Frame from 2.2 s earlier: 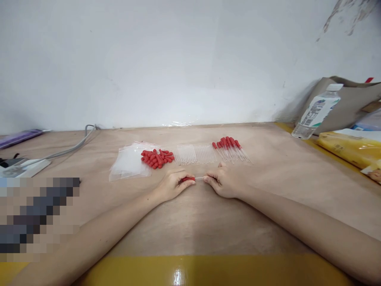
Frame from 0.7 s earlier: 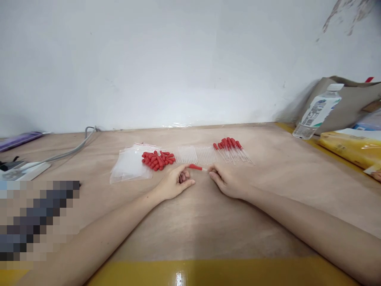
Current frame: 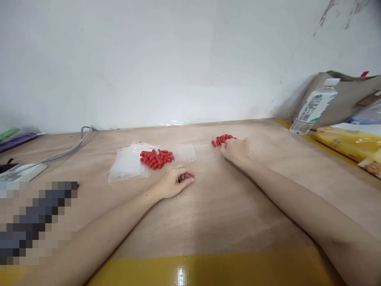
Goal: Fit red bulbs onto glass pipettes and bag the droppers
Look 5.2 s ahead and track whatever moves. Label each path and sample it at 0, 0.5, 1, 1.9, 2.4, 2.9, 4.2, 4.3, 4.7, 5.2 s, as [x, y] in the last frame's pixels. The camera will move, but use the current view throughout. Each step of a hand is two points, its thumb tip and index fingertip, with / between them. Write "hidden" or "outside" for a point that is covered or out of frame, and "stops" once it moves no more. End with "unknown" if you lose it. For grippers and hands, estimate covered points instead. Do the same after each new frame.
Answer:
clear glass pipette: hidden hidden hidden [210, 161] [210, 163] [211, 163] [207, 176] [207, 175] [206, 178] [205, 179]
left hand: [193, 180]/[195, 178] [194, 179]/[195, 177] [194, 180]/[195, 177] [171, 157]/[172, 159] [171, 158]/[173, 156] [197, 181]/[191, 179] [197, 178]/[199, 180] [198, 179]/[199, 179] [197, 182]/[199, 180] [197, 183]/[199, 181]
right hand: [223, 144]/[226, 151] [214, 150]/[218, 156] [216, 151]/[217, 156] [218, 164]/[213, 163] [217, 165]/[215, 165] [217, 165]/[216, 167] [211, 175]/[207, 177] [211, 175]/[207, 176] [209, 177]/[210, 183] [203, 175]/[208, 187]

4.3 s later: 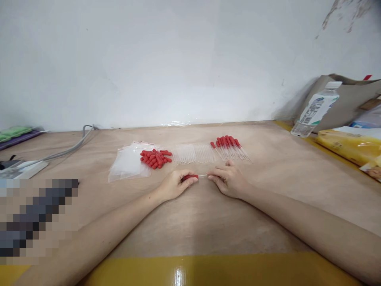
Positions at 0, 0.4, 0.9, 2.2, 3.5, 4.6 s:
red rubber bulb: [192, 177] [190, 179] [191, 181] [213, 146] stops
clear glass pipette: [207, 176] [206, 179] [205, 180] [219, 154] hidden hidden
left hand: [197, 179]/[199, 180] [197, 182]/[199, 181] [197, 183]/[199, 181] [193, 179]/[194, 175] [171, 160]/[171, 160] [193, 175]/[193, 170]
right hand: [211, 176]/[207, 177] [209, 178]/[210, 184] [203, 176]/[208, 188] [218, 146]/[222, 154] [214, 174]/[216, 175] [209, 173]/[205, 173]

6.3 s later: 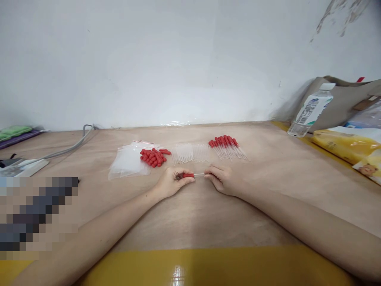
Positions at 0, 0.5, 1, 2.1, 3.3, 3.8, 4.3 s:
red rubber bulb: [188, 175] [188, 176] [204, 148] [211, 144] hidden hidden hidden
clear glass pipette: [202, 175] [201, 176] [210, 159] hidden hidden hidden hidden
left hand: [194, 180]/[194, 176] [194, 179]/[194, 175] [190, 175]/[190, 167] [191, 177]/[192, 176] [191, 177]/[192, 176] [165, 147]/[164, 147] [169, 154]/[169, 152]
right hand: [207, 175]/[205, 177] [204, 175]/[207, 184] [210, 162]/[211, 168] [209, 150]/[214, 154] [213, 145]/[219, 150] unknown

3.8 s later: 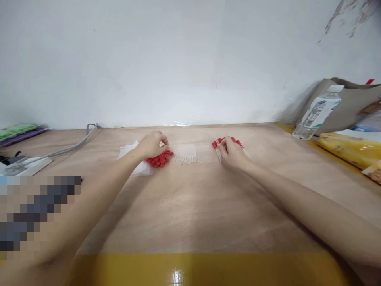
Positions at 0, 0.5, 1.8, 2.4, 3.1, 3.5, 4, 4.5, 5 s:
red rubber bulb: hidden [171, 149] [191, 171] [193, 176] [194, 179] [192, 177] [190, 181] [192, 183] [216, 145]
clear glass pipette: hidden [216, 160] [205, 172] [205, 176] [205, 175] [204, 175] [205, 180] [204, 182] [222, 156]
left hand: [169, 147]/[167, 147] [171, 155]/[172, 152] [195, 175]/[194, 171] [195, 177]/[197, 179] [195, 178]/[197, 180] [196, 179]/[196, 179] [197, 184]/[196, 182] [197, 186]/[199, 183] [191, 177]/[191, 175]

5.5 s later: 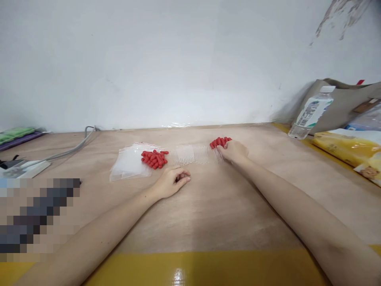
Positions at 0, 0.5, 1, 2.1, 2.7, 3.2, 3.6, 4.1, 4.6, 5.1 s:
red rubber bulb: hidden hidden [166, 148] [186, 172] [188, 172] [191, 179] [189, 175] [188, 178] [188, 179] [221, 136]
clear glass pipette: hidden hidden [216, 165] [205, 170] [201, 174] [202, 178] [202, 174] [202, 177] [201, 178] [227, 147]
left hand: [189, 178]/[190, 177] [190, 178]/[191, 177] [165, 149]/[167, 147] [189, 175]/[183, 174] [192, 175]/[193, 173] [193, 182]/[196, 183] [193, 180]/[195, 176] [193, 182]/[195, 178] [193, 182]/[196, 179] [190, 179]/[192, 173]
right hand: [220, 147]/[223, 152] [212, 155]/[213, 159] [215, 173]/[225, 173] [208, 173]/[205, 171] [204, 178]/[202, 177] [204, 179]/[201, 181] [206, 175]/[205, 176] [204, 176]/[204, 181] [203, 178]/[208, 185] [228, 146]/[229, 152]

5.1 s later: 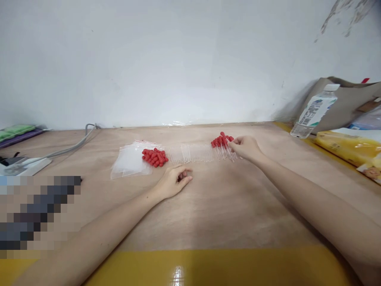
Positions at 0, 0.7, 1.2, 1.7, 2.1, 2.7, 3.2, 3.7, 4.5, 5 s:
clear glass pipette: hidden hidden hidden [217, 159] [209, 166] [205, 170] [204, 171] [204, 175] stops
left hand: [191, 177]/[193, 172] [191, 177]/[193, 175] [191, 178]/[193, 177] [168, 162]/[158, 151] [166, 159]/[160, 151] [193, 175]/[194, 167] [194, 175]/[195, 176] [196, 180]/[199, 180] [196, 183]/[198, 179] [196, 181]/[198, 177]
right hand: [229, 145]/[230, 151] [214, 150]/[216, 154] [211, 154]/[212, 154] [220, 160]/[219, 161] [219, 170]/[210, 166] [211, 173]/[204, 169] [211, 174]/[205, 174] [214, 175]/[205, 176] [206, 178]/[207, 182] [205, 177]/[212, 186]

